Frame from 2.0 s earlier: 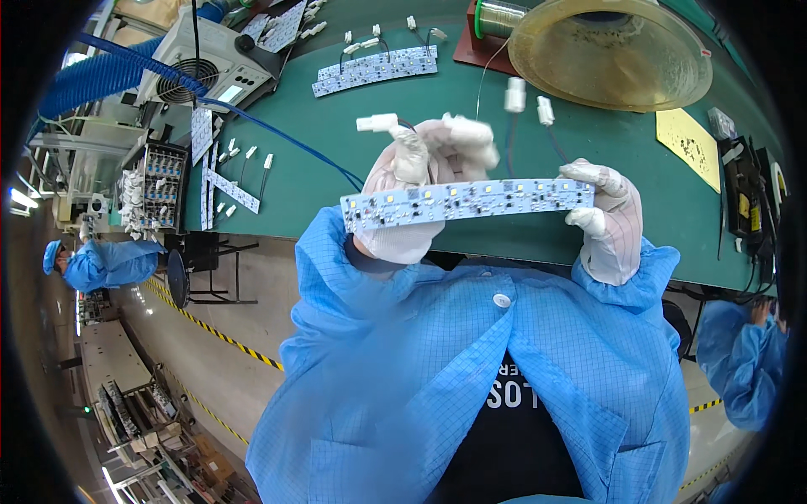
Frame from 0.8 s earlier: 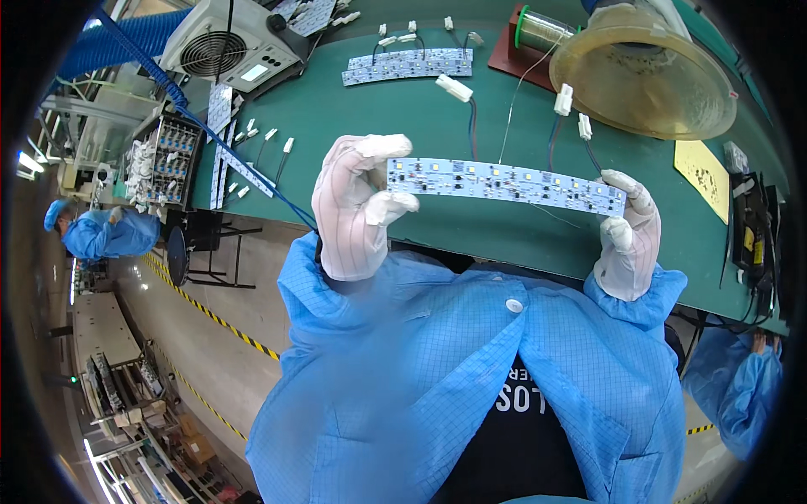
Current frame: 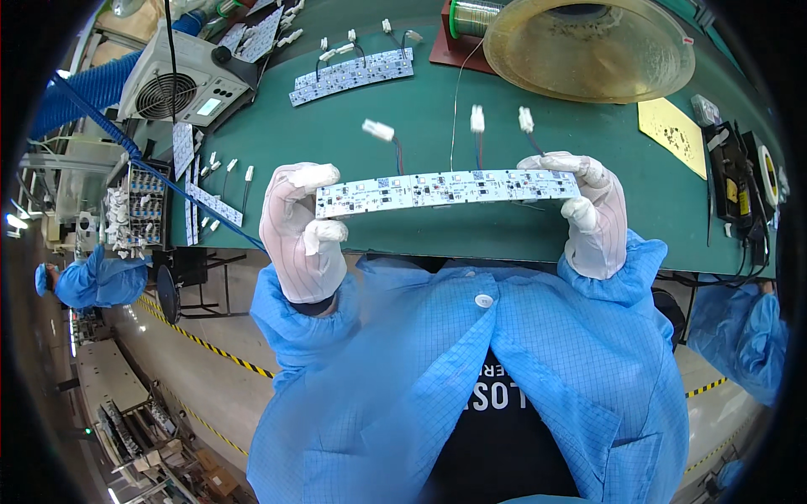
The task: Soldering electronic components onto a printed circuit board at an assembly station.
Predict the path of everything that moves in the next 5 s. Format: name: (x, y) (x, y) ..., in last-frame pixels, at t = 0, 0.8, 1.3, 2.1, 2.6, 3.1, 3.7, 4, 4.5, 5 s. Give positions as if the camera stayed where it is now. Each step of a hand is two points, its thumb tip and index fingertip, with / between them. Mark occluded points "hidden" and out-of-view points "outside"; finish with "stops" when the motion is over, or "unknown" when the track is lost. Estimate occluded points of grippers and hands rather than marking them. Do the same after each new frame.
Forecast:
white LED circuit board with wires: (448, 188) (459, 180) (371, 93) (356, 94) stops
white LED circuit board with wires: (216, 205) (216, 205) (216, 205) (212, 198) (379, 157) (451, 171) (436, 190) (429, 197) (426, 207) (436, 210)
left hand: (346, 226)/(325, 175) (360, 213)/(348, 187) (286, 112)/(288, 100) (219, 184)/(200, 182) (379, 150)/(394, 128) (425, 224)/(431, 186) (357, 228)/(332, 168) (361, 236)/(334, 178) (352, 274)/(338, 189) (369, 306)/(354, 212)
right hand: (572, 206)/(543, 163) (572, 164)/(543, 164) (553, 200)/(538, 143) (540, 210)/(518, 172) (525, 232)/(530, 147) (544, 209)/(538, 158) (548, 223)/(534, 162) (549, 225)/(531, 161) (547, 217)/(525, 163) (542, 207)/(523, 156)

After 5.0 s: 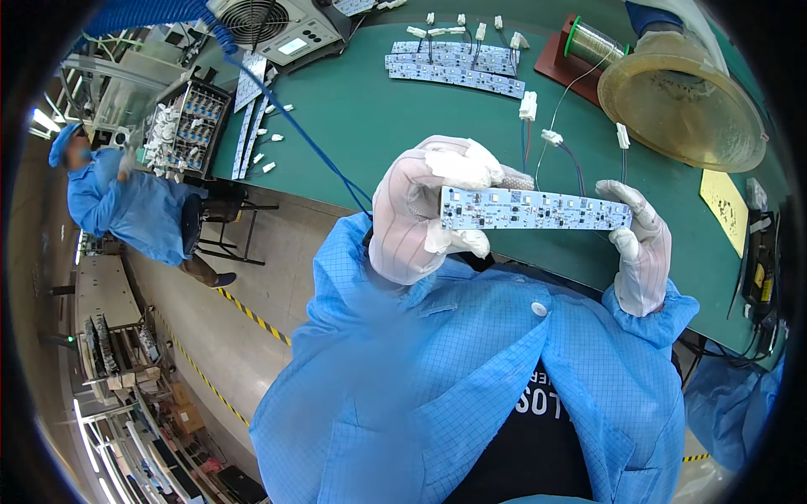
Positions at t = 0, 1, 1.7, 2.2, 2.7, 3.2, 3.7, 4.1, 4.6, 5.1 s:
white LED circuit board with wires: (540, 210) (470, 164) (479, 172) (471, 164) (474, 166) (476, 163) (473, 163) (475, 162) (522, 153) (522, 167)
black-handled soldering iron: (783, 273) (783, 273) (780, 295) (779, 304) (750, 232) (744, 260) (724, 244) (724, 244) (711, 242) (665, 271)
left hand: (468, 286)/(481, 187) (463, 217)/(424, 157) (474, 214)/(445, 164) (449, 197)/(426, 148) (456, 199)/(431, 147) (463, 194)/(430, 139) (466, 190)/(430, 135) (469, 190)/(431, 135) (517, 198)/(485, 135) (518, 211)/(492, 157)
right hand: (618, 237)/(607, 186) (632, 218)/(612, 195) (749, 272)/(753, 253) unknown

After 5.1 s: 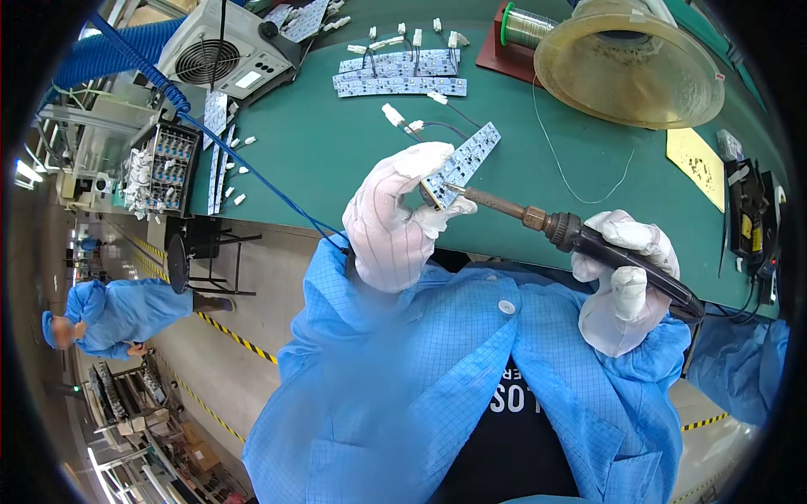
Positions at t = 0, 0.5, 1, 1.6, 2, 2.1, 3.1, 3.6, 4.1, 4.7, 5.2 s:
white LED circuit board with wires: (464, 163) (466, 164) (468, 166) (467, 168) (465, 168) (465, 168) (486, 223) (488, 244) (486, 252) stops
black-handled soldering iron: (580, 237) (579, 238) (568, 282) (560, 288) (571, 280) (570, 280) (576, 275) (574, 266) (579, 268) (578, 268) (572, 288)
left hand: (467, 207)/(429, 159) (474, 207)/(434, 160) (463, 209)/(433, 162) (446, 206)/(436, 164) (468, 210)/(433, 167) (468, 208)/(431, 164) (436, 237)/(424, 172) (433, 249)/(446, 173) (437, 253)/(461, 174) (439, 253)/(462, 175) (447, 257)/(459, 177)
right hand: (620, 284)/(609, 215) (620, 286)/(603, 218) (561, 350)/(584, 299) (551, 357)/(575, 297) (570, 345)/(592, 288) (570, 346)/(591, 287) (616, 347)/(610, 282) (624, 326)/(610, 261) (625, 328)/(613, 263) (622, 328)/(613, 268) (600, 356)/(603, 293)

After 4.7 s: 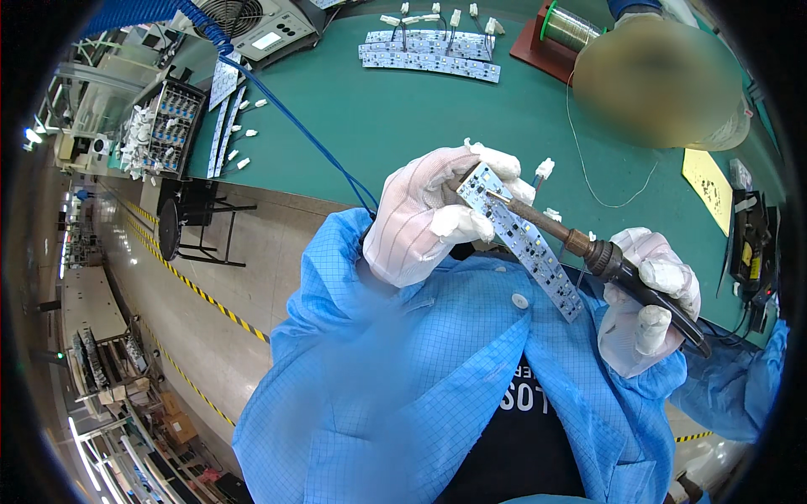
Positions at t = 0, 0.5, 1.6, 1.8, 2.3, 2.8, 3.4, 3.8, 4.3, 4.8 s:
black-handled soldering iron: (612, 266) (605, 286) (657, 244) (689, 262) (719, 246) (737, 235) (698, 217) stops
left hand: (480, 234)/(500, 158) (485, 239)/(497, 160) (490, 233)/(503, 162) (478, 226)/(497, 162) (481, 195)/(488, 143) (468, 181)/(474, 121) (478, 201)/(492, 134) stops
right hand: (648, 329)/(644, 270) (624, 356)/(634, 294) (711, 267)/(672, 228) (735, 301)/(714, 257) (744, 200)/(737, 185) (755, 250)/(741, 230) (730, 228)/(706, 211) (729, 227)/(705, 209) stops

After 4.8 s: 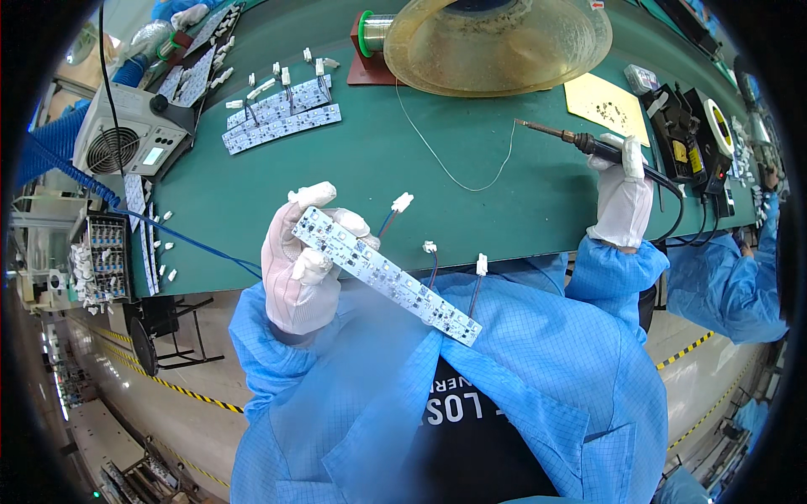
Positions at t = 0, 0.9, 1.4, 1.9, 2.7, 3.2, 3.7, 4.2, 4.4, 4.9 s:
black-handled soldering iron: (595, 147) (594, 150) (594, 150) (595, 150) (593, 151) (593, 155) (592, 161) (650, 114) (633, 109) (617, 164)
right hand: (632, 137)/(604, 138) (634, 140)/(602, 137) (634, 139)/(602, 138) (635, 140)/(603, 140) (633, 140)/(601, 141) (632, 143)/(602, 144) (631, 150)/(600, 149) (652, 109)/(638, 98) (627, 107)/(618, 93) (661, 159)/(627, 153)

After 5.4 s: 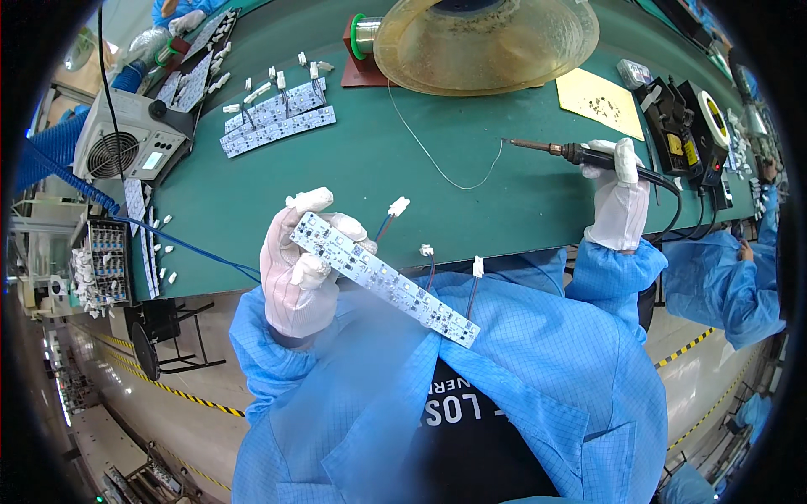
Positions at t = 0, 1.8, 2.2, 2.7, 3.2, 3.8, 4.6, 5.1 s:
white LED circuit board with wires: (385, 280) (386, 268) (390, 267) stops
black-handled soldering iron: (585, 156) (479, 242) (480, 236) (479, 233) (478, 213) stops
left hand: (313, 268)/(317, 194) (339, 245)/(347, 180) (344, 245)/(350, 171) (342, 241)/(350, 169) (343, 239)/(353, 170) (344, 241)/(353, 171) (349, 244)/(358, 174) (353, 241)/(361, 171)
right hand: (625, 143)/(595, 144) (519, 305)/(500, 247) (514, 288)/(504, 249) (521, 293)/(511, 255) (532, 279)/(507, 238) (532, 281)/(510, 239) (531, 285)/(507, 241) (531, 281)/(516, 240)

